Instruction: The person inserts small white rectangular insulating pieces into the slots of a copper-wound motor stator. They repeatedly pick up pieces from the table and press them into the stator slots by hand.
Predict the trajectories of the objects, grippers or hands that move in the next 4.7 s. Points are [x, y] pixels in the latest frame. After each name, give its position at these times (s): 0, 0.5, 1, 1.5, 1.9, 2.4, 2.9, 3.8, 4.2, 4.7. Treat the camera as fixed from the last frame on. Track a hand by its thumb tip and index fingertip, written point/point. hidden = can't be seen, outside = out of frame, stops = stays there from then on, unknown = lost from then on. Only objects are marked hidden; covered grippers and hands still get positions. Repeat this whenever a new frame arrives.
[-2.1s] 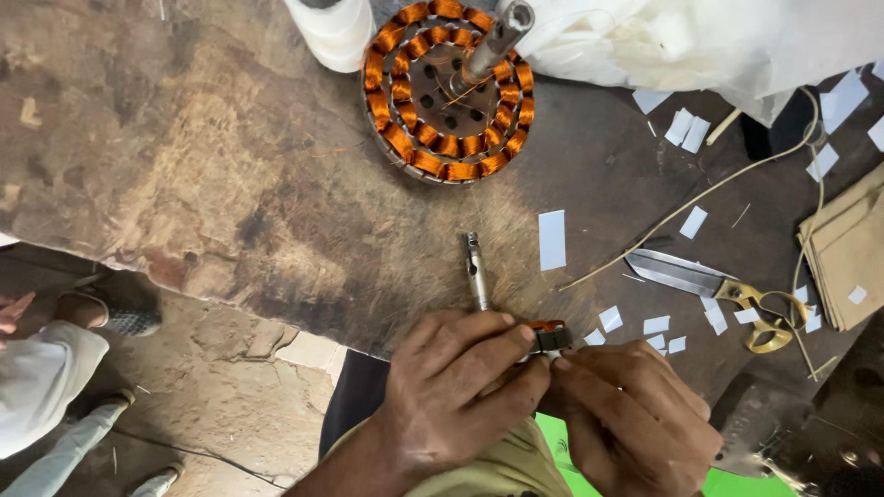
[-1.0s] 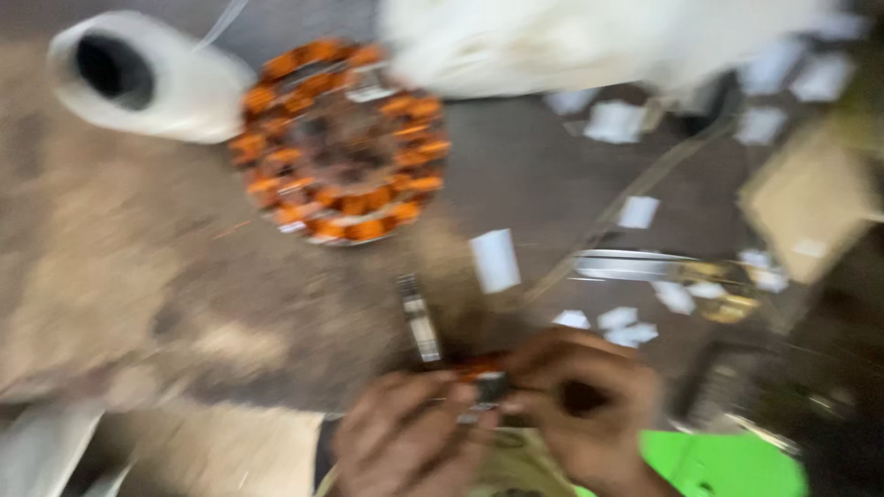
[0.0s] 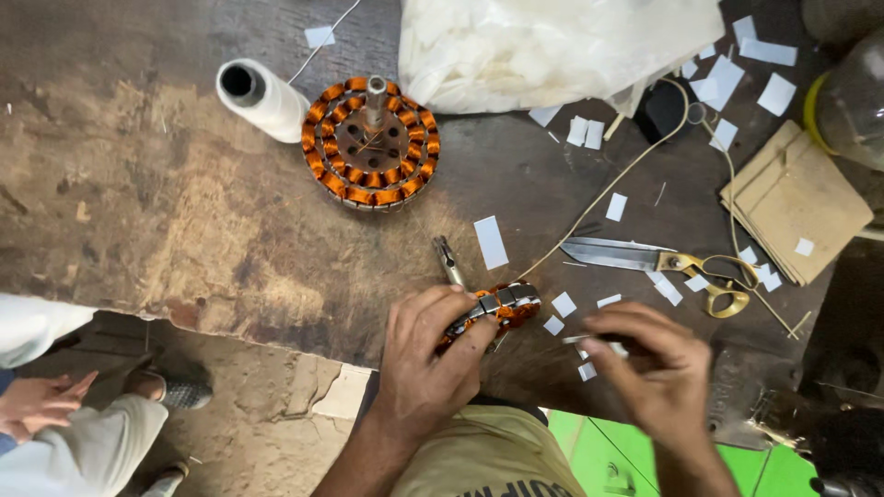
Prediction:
small white insulating piece: [577, 338] [523, 331] [531, 354] [549, 315] [547, 322] [539, 327] [537, 328] [531, 328] [537, 330] [527, 321]
left hand: [472, 335]/[492, 318] [477, 335]/[490, 316] [482, 340]/[494, 320] [507, 333]/[506, 321] [502, 336]/[505, 323] [505, 331]/[493, 338] [501, 352]/[498, 344] [504, 349]/[494, 339] [499, 351]/[487, 337] [493, 339]/[491, 312]
right hand: [589, 346]/[592, 325] [529, 337]/[523, 310] [542, 345]/[533, 328] [554, 309]/[562, 311] [557, 321]/[561, 319] [545, 325]/[554, 323] [546, 330]/[551, 327] [530, 335]/[539, 329] [546, 362]/[545, 339] [524, 340]/[533, 337]

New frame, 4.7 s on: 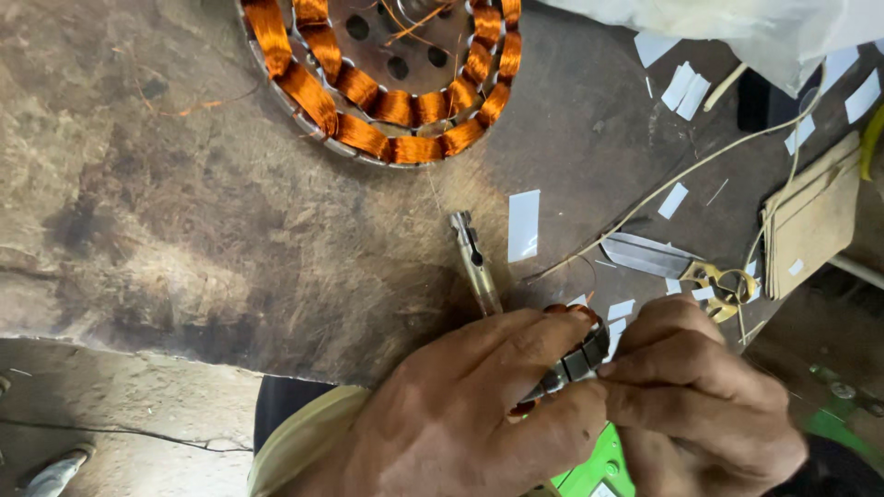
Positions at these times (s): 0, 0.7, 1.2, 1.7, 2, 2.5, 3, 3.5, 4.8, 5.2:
copper-wound motor stator with shaft: [550, 370] [533, 363] [550, 363] [489, 361] [506, 363] [481, 356] [472, 354] [477, 356] [507, 379] [511, 377]
small white insulating piece: hidden hidden hidden [610, 307] [606, 292] [608, 287] [516, 345] [512, 357] [551, 366] [556, 358]
left hand: [594, 435]/[584, 382] [574, 384]/[542, 380] [514, 399]/[528, 354] [489, 367]/[486, 311] [511, 359]/[514, 311] [475, 344]/[453, 331] [445, 375]/[474, 380] [460, 385]/[493, 383] [537, 389]/[544, 401] [551, 412]/[545, 425]
right hand: [593, 401]/[609, 400] [599, 386]/[681, 326] [630, 369]/[656, 317] [622, 310]/[631, 298] [599, 293]/[614, 280] [600, 308]/[607, 279] [516, 353]/[514, 326] [519, 364]/[515, 342] [588, 385]/[577, 364] [560, 360]/[573, 321]

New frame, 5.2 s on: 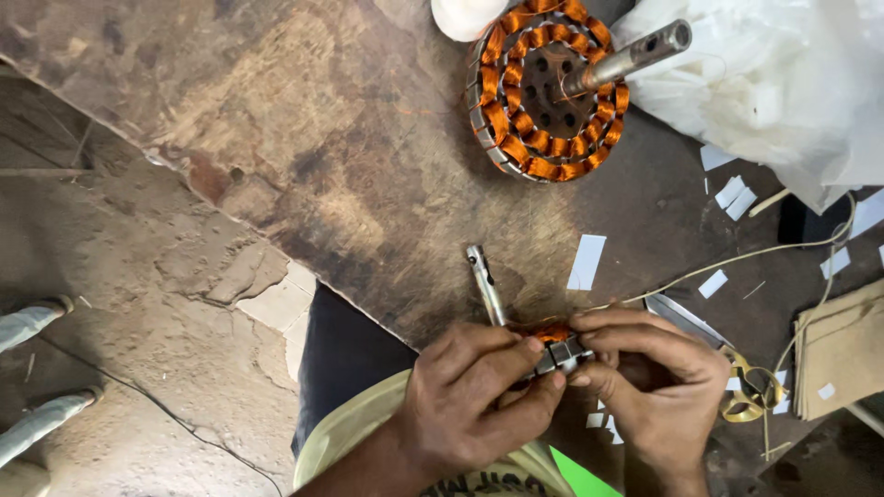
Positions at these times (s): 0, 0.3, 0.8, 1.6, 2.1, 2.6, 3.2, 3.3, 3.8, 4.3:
copper-wound motor stator with shaft: [533, 362] [538, 361] [507, 347] [511, 343] [509, 351] [503, 342] [508, 358] [504, 360] [514, 362] [520, 362]
small white insulating piece: hidden hidden hidden [617, 393] [631, 398] [520, 367] [520, 385] [516, 391] [553, 406] [551, 381]
left hand: [560, 386]/[554, 387] [566, 382]/[555, 387] [509, 362]/[496, 314] [521, 355]/[520, 313] [520, 357]/[513, 315] [517, 362]/[532, 328] [526, 379]/[539, 346] [517, 379]/[530, 349] [521, 382]/[534, 351] [522, 381]/[530, 358]
right hand: [573, 369]/[590, 339] [567, 365]/[592, 346] [667, 368]/[676, 357] [615, 397]/[618, 382] [642, 411]/[645, 390] [522, 374]/[544, 346] [525, 387]/[542, 369] [523, 394]/[531, 373] [557, 402]/[574, 393] [568, 381]/[569, 391]

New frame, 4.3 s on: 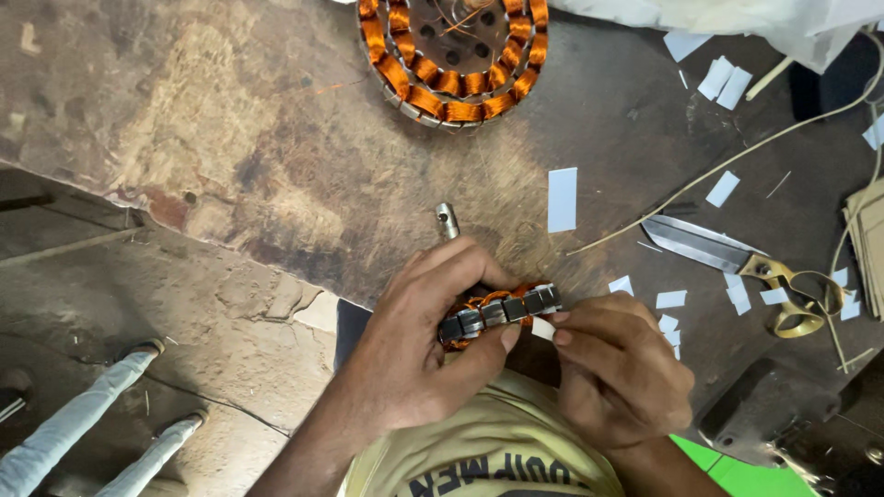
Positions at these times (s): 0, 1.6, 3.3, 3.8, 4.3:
copper-wound motor stator with shaft: [497, 315] [506, 322] hidden hidden [526, 269]
small white insulating piece: [544, 329] [560, 326] hidden hidden [597, 247]
left hand: [502, 334]/[508, 309] [524, 348]/[531, 308] unknown
right hand: [563, 325]/[564, 335] [592, 334]/[581, 321] unknown

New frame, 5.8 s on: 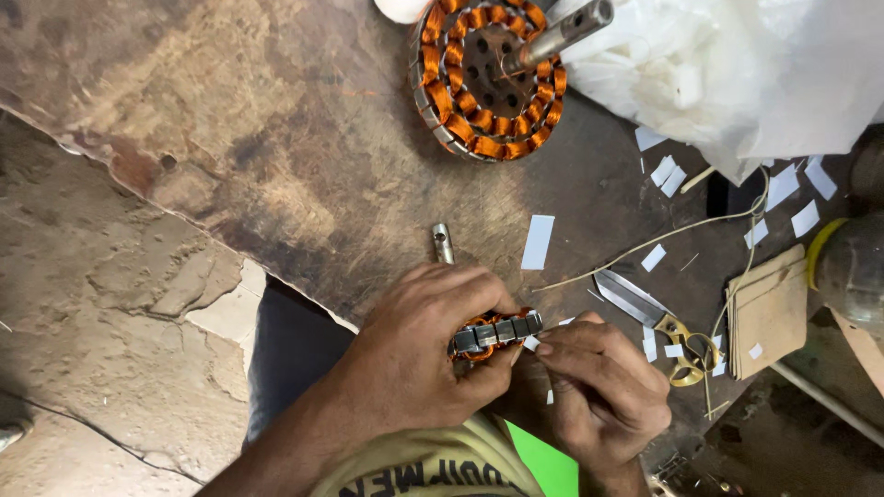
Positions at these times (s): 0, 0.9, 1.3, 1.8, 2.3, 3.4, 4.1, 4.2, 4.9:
copper-wound motor stator with shaft: [483, 335] [485, 340] [492, 342] [494, 343] [484, 350] [452, 341] [458, 315] [456, 316] [458, 329]
small white insulating piece: [532, 342] [533, 346] [523, 353] [527, 350] [520, 366] hidden hidden hidden hidden
small white insulating piece: hidden hidden hidden hidden hidden hidden [578, 384] [581, 384] [475, 353]
left hand: [512, 352]/[504, 330] [509, 362]/[520, 351] [513, 373]/[520, 353] [517, 369]/[517, 359] [521, 369]/[506, 374] [449, 347]/[446, 291] [466, 331]/[459, 283] [466, 339]/[461, 285] [454, 351]/[483, 339]
right hand: [552, 348]/[551, 344] [547, 348]/[550, 345] [545, 352]/[543, 352] [547, 371]/[538, 350] [532, 371]/[543, 357] [605, 356]/[609, 343] [583, 386]/[592, 368] [590, 391]/[595, 367] [477, 361]/[493, 325]

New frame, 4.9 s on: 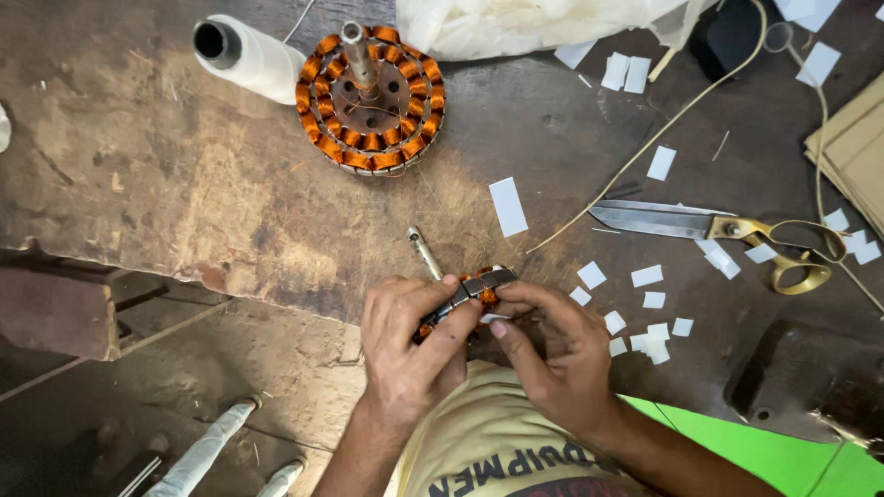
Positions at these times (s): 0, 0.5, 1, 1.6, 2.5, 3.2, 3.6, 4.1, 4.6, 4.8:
copper-wound motor stator with shaft: [463, 301] [470, 306] [467, 306] [473, 311] [479, 322] [464, 325] [464, 309] stops
small white insulating piece: [495, 318] [514, 323] [519, 306] [508, 308] [516, 321] [495, 321] hidden hidden hidden hidden
small white insulating piece: hidden hidden hidden hidden hidden hidden hidden [655, 302] [634, 301] [521, 325]
left hand: [467, 321]/[471, 304] [477, 334]/[481, 309] [484, 328]/[488, 308] [494, 337]/[491, 314] [516, 336]/[495, 340] [508, 333]/[481, 338] [462, 325]/[470, 303] [465, 318]/[451, 266] [465, 308]/[457, 296] [451, 310]/[456, 303]
right hand: [501, 324]/[503, 287] [516, 325]/[521, 302] [533, 295]/[532, 299] [528, 312]/[523, 306] [523, 325]/[527, 287] [503, 309]/[536, 271] [543, 348]/[545, 332] [646, 309]/[658, 287] [637, 304]/[624, 281] [533, 331]/[519, 297]

